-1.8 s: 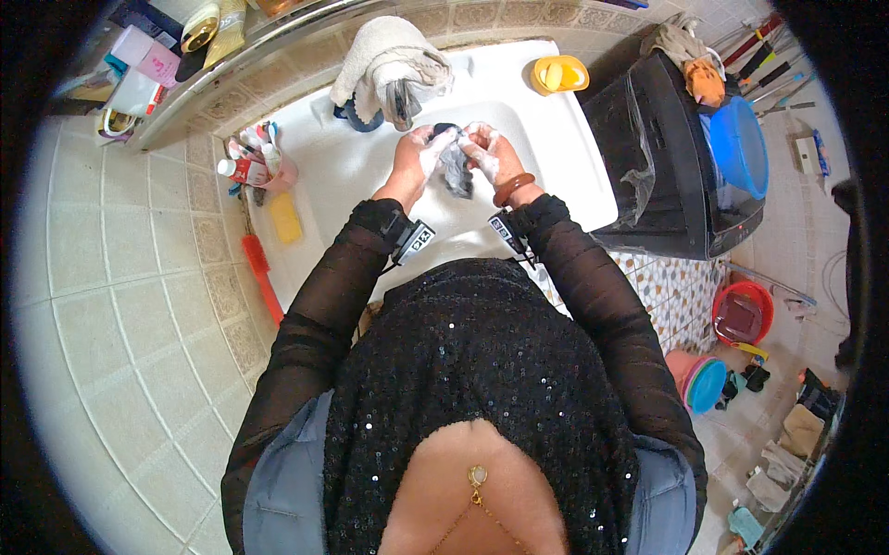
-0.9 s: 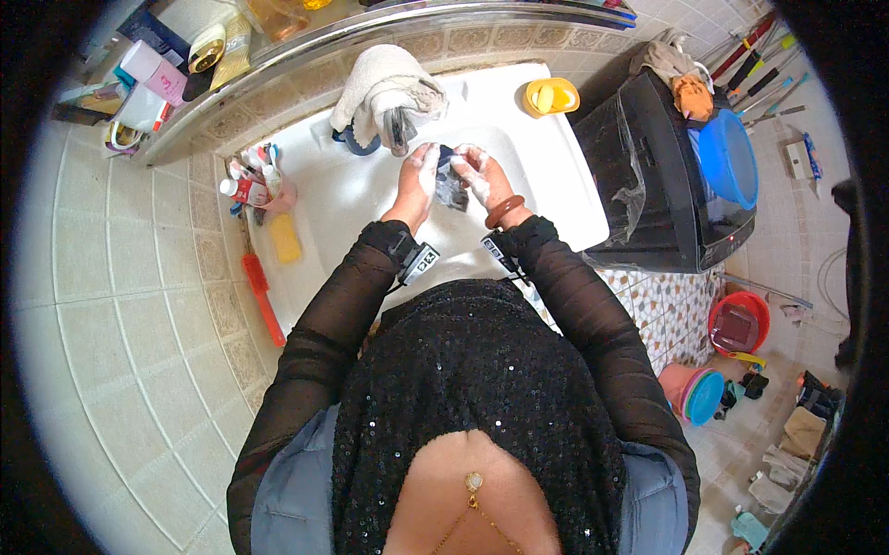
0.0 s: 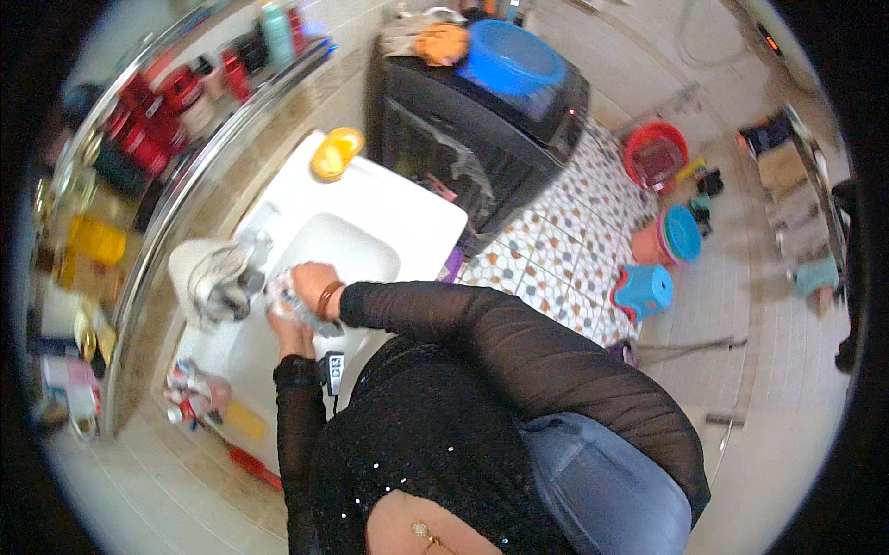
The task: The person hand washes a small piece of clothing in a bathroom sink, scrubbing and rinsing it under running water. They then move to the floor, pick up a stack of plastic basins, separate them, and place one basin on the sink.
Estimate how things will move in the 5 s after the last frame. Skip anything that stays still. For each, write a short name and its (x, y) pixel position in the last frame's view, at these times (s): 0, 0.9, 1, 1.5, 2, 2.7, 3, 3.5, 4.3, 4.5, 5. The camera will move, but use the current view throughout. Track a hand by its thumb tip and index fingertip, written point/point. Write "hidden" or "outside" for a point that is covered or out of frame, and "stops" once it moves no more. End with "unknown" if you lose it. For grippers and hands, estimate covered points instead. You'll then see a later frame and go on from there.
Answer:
small gray and navy sock: (294, 304) (267, 300) (292, 306) (301, 300) (275, 300) (290, 305) (308, 301) (313, 291) (314, 281) (319, 277) (313, 293)
left hand: (274, 279)/(288, 274) (260, 279)/(275, 272) (265, 276)/(283, 270) (268, 280)/(276, 274) (265, 288)/(274, 282) (279, 288)/(293, 284) (280, 276)/(294, 271) (293, 289)/(284, 270) (280, 282)/(280, 271) (299, 283)/(300, 273) (295, 286)/(287, 280)
right hand: (292, 288)/(301, 287) (280, 297)/(283, 290) (289, 278)/(293, 270) (284, 290)/(286, 277) (270, 299)/(275, 301) (290, 297)/(291, 296) (287, 273)/(298, 277) (299, 294)/(291, 271) (313, 261)/(308, 258) (312, 271)/(309, 264) (303, 290)/(303, 282)

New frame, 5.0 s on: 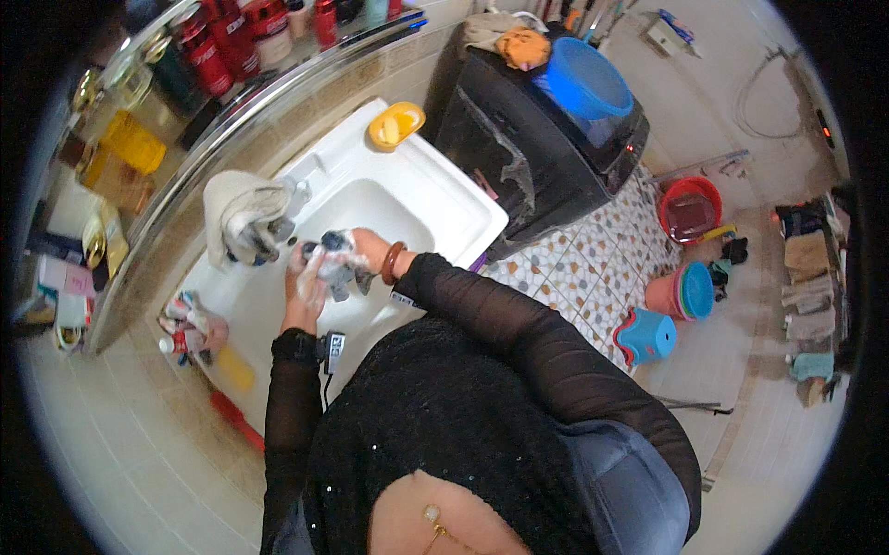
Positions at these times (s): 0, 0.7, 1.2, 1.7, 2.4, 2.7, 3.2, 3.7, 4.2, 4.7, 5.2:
small gray and navy sock: (338, 262) (327, 248) (312, 265) (305, 260) (294, 267) (302, 265) (302, 263) (322, 256) (347, 246) (325, 263) (330, 258)
left hand: (321, 251)/(315, 243) (316, 246)/(333, 247) (308, 257)/(327, 252) (301, 249)/(317, 245) (299, 246)/(317, 240) (294, 252)/(311, 247) (299, 247)/(315, 245) (305, 243)/(318, 243) (308, 243)/(324, 241) (319, 241)/(338, 234) (319, 237)/(333, 236)
right hand: (329, 257)/(330, 249) (321, 246)/(338, 250) (316, 262)/(324, 260) (309, 266)/(315, 264) (306, 262)/(310, 262) (304, 264)/(309, 265) (309, 260)/(315, 259) (323, 234)/(332, 240) (334, 235)/(330, 225) (318, 268)/(317, 258) (334, 248)/(340, 248)

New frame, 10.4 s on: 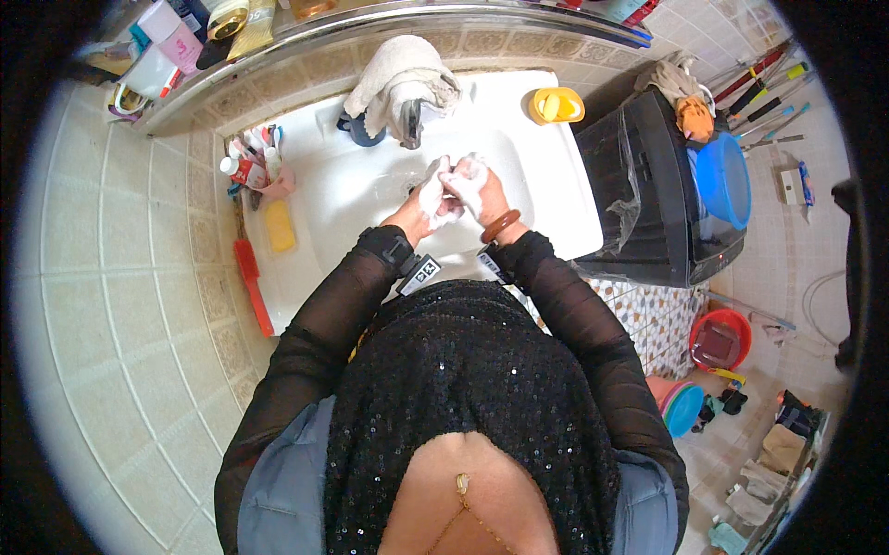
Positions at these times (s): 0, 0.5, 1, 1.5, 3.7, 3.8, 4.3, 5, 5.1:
left hand: (451, 164)/(465, 172) (443, 167)/(459, 169) (439, 164)/(452, 169) (448, 165)/(451, 180) (433, 146)/(449, 152) (434, 148)/(450, 153) (438, 155)/(459, 165) (449, 160)/(458, 169) (441, 157)/(452, 166)
right hand: (448, 182)/(451, 184) (438, 174)/(439, 175) (441, 176)/(442, 175) (451, 161)/(455, 163) (472, 173)/(457, 168) (468, 176)/(461, 166) (442, 175)/(445, 170) (463, 155)/(464, 163) (445, 168)/(447, 172)

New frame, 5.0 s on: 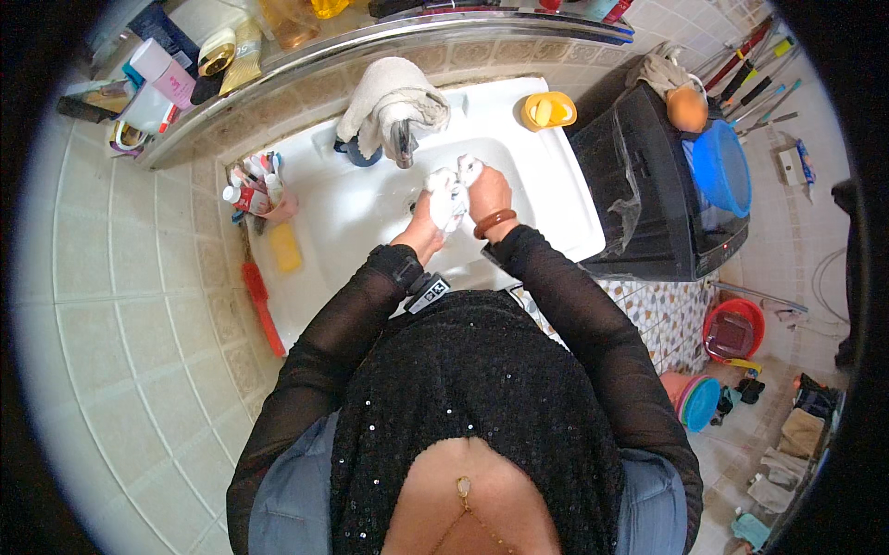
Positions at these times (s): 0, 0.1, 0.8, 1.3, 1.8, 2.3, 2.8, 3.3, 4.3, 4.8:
small gray and navy sock: (449, 191) (442, 193) (449, 196) (462, 188) (464, 194) (461, 202) (461, 195) (457, 198) (458, 202) (456, 210)
left hand: (445, 175)/(455, 182) (437, 172)/(448, 180) (445, 184)/(456, 192) (442, 173)/(452, 180) (458, 203)/(462, 185) (446, 196)/(451, 193) (443, 192)/(444, 185) (455, 198)/(453, 176) (449, 201)/(448, 191) (442, 204)/(442, 197)
right hand: (458, 169)/(460, 176) (442, 183)/(445, 186) (449, 176)/(455, 181) (481, 158)/(467, 171) (474, 193)/(465, 181) (475, 185)/(474, 191) (481, 180)/(478, 180) (474, 198)/(470, 179) (461, 202)/(463, 195) (465, 206)/(471, 198)

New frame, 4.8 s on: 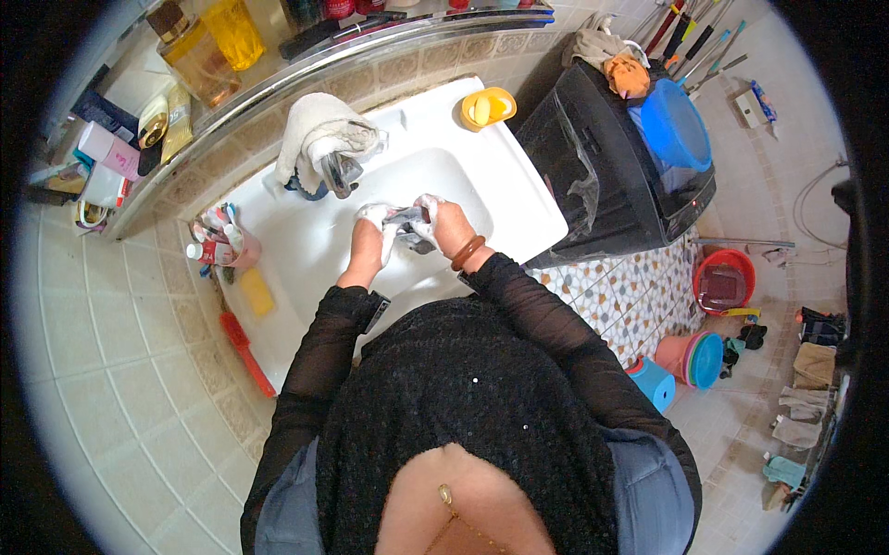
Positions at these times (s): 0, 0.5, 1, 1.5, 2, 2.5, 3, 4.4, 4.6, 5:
left hand: (395, 223)/(394, 215) (388, 211)/(389, 201) (397, 210)/(401, 200) (383, 185)/(398, 189) (386, 191)/(402, 186) (386, 184)/(402, 186) (394, 186)/(407, 187) (397, 192)/(406, 195) (399, 195)/(411, 199) (393, 194)/(403, 199)
right hand: (416, 221)/(421, 211) (425, 210)/(424, 208) (426, 193)/(418, 192) (389, 205)/(395, 203) (398, 190)/(407, 194) (390, 199)/(398, 200) (396, 201)/(396, 182) (399, 202)/(404, 194) (405, 194)/(412, 189) (396, 197)/(404, 192)

